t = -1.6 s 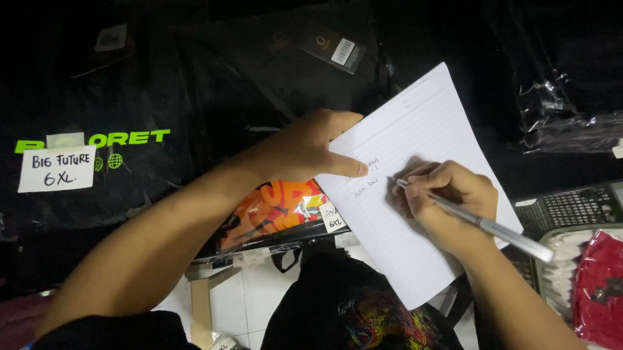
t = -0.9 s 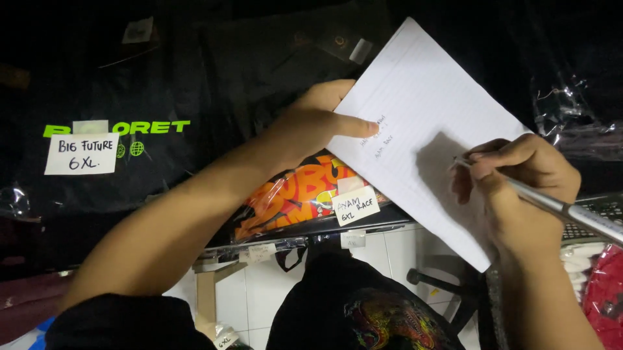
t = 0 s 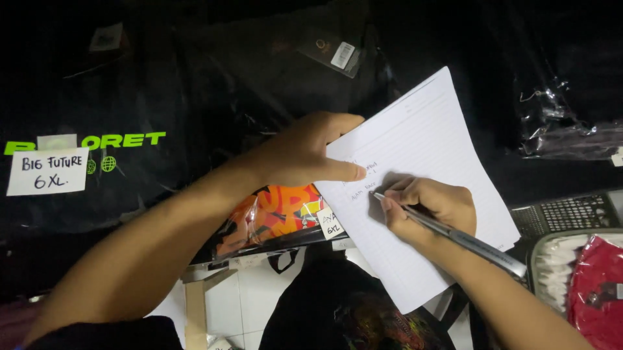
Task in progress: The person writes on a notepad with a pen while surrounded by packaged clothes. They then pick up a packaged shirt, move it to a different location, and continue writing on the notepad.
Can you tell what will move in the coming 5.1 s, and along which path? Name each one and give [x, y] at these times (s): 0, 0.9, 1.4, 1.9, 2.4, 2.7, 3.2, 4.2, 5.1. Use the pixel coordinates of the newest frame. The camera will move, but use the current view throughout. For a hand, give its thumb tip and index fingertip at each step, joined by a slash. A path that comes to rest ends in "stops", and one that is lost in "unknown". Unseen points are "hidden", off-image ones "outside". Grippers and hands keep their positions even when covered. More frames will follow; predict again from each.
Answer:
white lined notepad: [417, 190] [413, 188] [413, 188] [414, 187] [415, 188] [415, 188] [416, 188] [431, 174] [417, 199]
silver pen: [450, 233] [452, 230] [449, 229] [452, 227] [450, 230] [456, 225] [468, 222] [505, 222] [463, 227]
right hand: [375, 200]/[393, 213] [375, 194]/[398, 215] [378, 193]/[397, 212] [380, 191]/[401, 212] [378, 188]/[394, 212] [387, 183]/[408, 211] [408, 182]/[420, 207] [446, 178]/[454, 187] [394, 191]/[408, 194]

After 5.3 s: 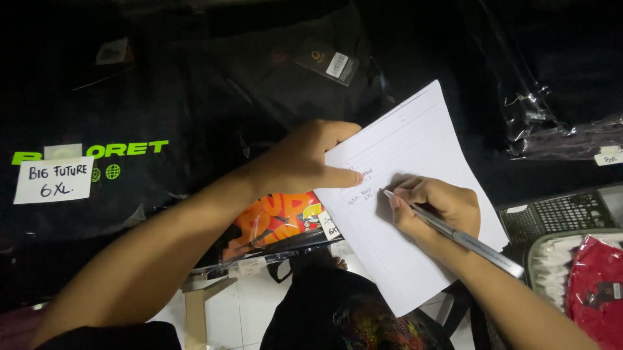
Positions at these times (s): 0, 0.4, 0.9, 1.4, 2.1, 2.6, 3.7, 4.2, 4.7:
white lined notepad: [412, 197] [410, 196] [414, 196] [403, 250] outside outside [543, 289] [504, 304] [399, 287]
silver pen: [453, 232] [446, 230] [520, 229] outside [379, 189] [414, 181] outside outside [503, 273]
packaged black shirt with orange print: [284, 131] [284, 131] [284, 131] [284, 131] [294, 153] [303, 168] outside [618, 12] [536, 20]
left hand: [358, 175]/[356, 162] [357, 174]/[356, 164] [360, 174]/[351, 163] [384, 232]/[381, 226] [269, 341]/outside [286, 335]/[272, 345] [513, 262]/[505, 264] [469, 282]/[465, 282] [299, 277]/[307, 266]
right hand: [389, 196]/[404, 211] [382, 192]/[401, 212] [516, 198]/[491, 176] outside/[617, 212] [356, 177]/[406, 167] [404, 153]/[437, 159] outside outside [441, 256]/[477, 226]

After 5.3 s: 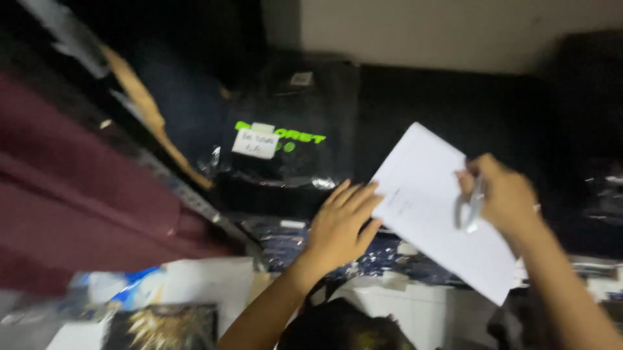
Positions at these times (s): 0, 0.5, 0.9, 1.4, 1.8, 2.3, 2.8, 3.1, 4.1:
silver pen: [475, 202] [478, 208] [503, 174] [493, 189] [477, 203] [469, 206] [472, 208] [472, 208] [481, 207]
left hand: [380, 219]/[383, 197] [407, 237]/[408, 218] [411, 219]/[415, 219] [413, 222]/[416, 228] [414, 227]/[419, 224] [412, 229]/[418, 224] [417, 232]/[423, 229] stops
right hand: [461, 177]/[471, 174] [462, 186]/[490, 179] [490, 151]/[452, 165] [453, 205]/[444, 197] [429, 219]/[448, 224] [414, 216]/[435, 223] [414, 218]/[439, 227] [413, 216]/[442, 225] [422, 218]/[449, 225]

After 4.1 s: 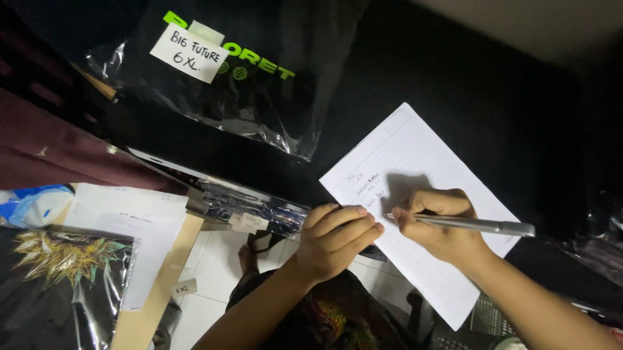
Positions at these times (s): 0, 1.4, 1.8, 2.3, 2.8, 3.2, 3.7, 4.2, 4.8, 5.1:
silver pen: [461, 223] [472, 202] [473, 213] [475, 196] [473, 211] [466, 212] stops
left hand: [377, 235]/[382, 229] [390, 237]/[385, 225] [373, 228]/[386, 219] [370, 223]/[384, 220] stops
right hand: [386, 215]/[414, 232] [410, 207]/[417, 216] [404, 207]/[406, 205] [412, 192]/[417, 201] [407, 200]/[417, 217] [398, 199]/[409, 217] [397, 197]/[411, 222] [391, 199]/[419, 223] [391, 198]/[422, 225] [397, 196]/[419, 220]

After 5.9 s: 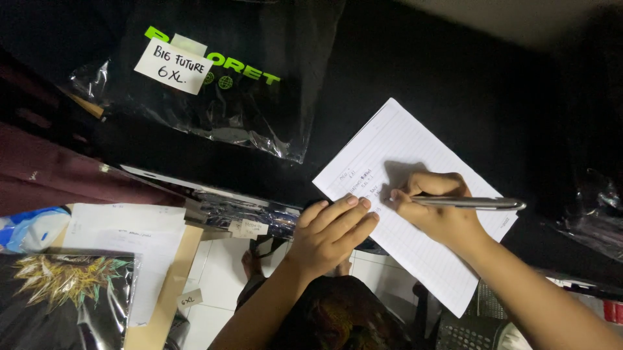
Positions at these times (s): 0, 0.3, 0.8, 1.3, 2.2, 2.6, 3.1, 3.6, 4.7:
silver pen: [458, 201] [460, 201] [460, 199] [463, 199] [468, 191] [462, 195] [499, 166] [468, 200] [459, 204]
left hand: [361, 219]/[379, 216] [360, 219]/[379, 216] [364, 218]/[379, 216] [367, 219]/[380, 217] [363, 220]/[380, 216] [360, 220]/[381, 218] [377, 227]/[390, 224] [368, 219]/[387, 216] [373, 227]/[387, 217]
right hand: [386, 188]/[415, 213] [388, 190]/[418, 215] [390, 185]/[421, 211] [389, 186]/[416, 209] [400, 183]/[424, 202] [391, 185]/[416, 205] [448, 156]/[466, 172] [396, 203]/[418, 216] [382, 197]/[413, 218]

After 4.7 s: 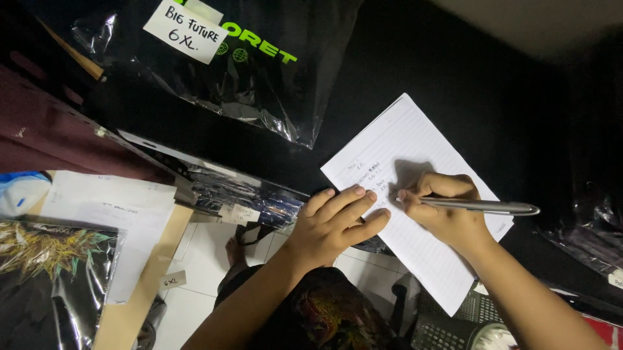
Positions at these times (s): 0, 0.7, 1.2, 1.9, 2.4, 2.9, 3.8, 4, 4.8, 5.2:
white lined notepad: [420, 200] [420, 200] [420, 200] [420, 200] [420, 200] [420, 200] [358, 221] [357, 239] [266, 321] [125, 313]
silver pen: [468, 204] [471, 203] [473, 200] [476, 198] [502, 185] [498, 212] [396, 278] [392, 304] [307, 334] [181, 306]
left hand: [377, 221]/[393, 212] [380, 216]/[389, 212] [379, 222]/[391, 213] [373, 217]/[392, 212] [373, 211]/[393, 213] [360, 222]/[381, 211] [308, 244]/[320, 222] [303, 246]/[315, 230] [233, 332]/[232, 294] [80, 335]/[73, 314]
right hand: [389, 191]/[419, 215] [395, 190]/[423, 214] [402, 188]/[428, 209] [409, 181]/[433, 206] [436, 171]/[449, 178] [458, 176]/[477, 177] [372, 240]/[408, 242] [364, 263]/[399, 265] [284, 319]/[300, 309] [162, 301]/[167, 287]

